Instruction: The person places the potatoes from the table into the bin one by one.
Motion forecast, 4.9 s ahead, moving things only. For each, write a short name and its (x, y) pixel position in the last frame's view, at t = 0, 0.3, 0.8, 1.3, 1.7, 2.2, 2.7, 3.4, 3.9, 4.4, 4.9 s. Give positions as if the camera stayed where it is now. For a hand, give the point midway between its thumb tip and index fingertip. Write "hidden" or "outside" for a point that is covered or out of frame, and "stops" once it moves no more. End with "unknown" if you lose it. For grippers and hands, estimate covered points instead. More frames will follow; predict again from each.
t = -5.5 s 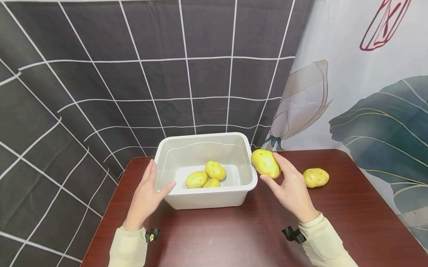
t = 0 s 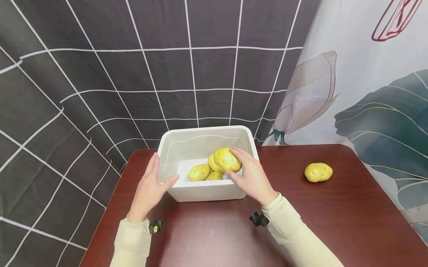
yellow potato: (227, 159) (225, 160) (217, 162) (213, 165) (218, 163) stops
right hand: (231, 160) (228, 161) (220, 163) (215, 165) (217, 163) (236, 153) (263, 150) (298, 154) (318, 163) (320, 168) (320, 171)

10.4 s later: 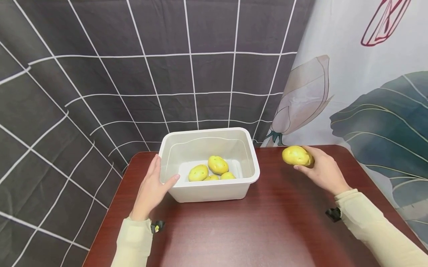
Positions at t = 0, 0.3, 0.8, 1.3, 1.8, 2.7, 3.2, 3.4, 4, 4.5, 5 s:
yellow potato: (297, 156) (293, 155) (285, 153) (279, 152) (273, 151) (263, 151) (254, 152) (251, 152) (243, 155) (237, 157) (234, 158)
right hand: (302, 157) (298, 156) (291, 154) (284, 153) (278, 152) (268, 152) (260, 153) (256, 153) (247, 156) (241, 158) (238, 158)

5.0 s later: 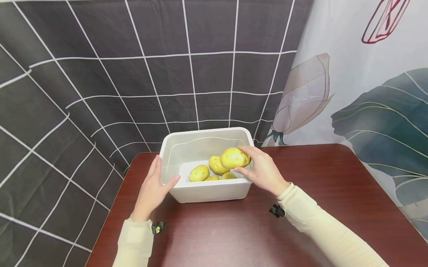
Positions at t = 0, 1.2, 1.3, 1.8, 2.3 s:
yellow potato: (235, 158) (233, 160) (232, 161) (232, 162) (233, 167)

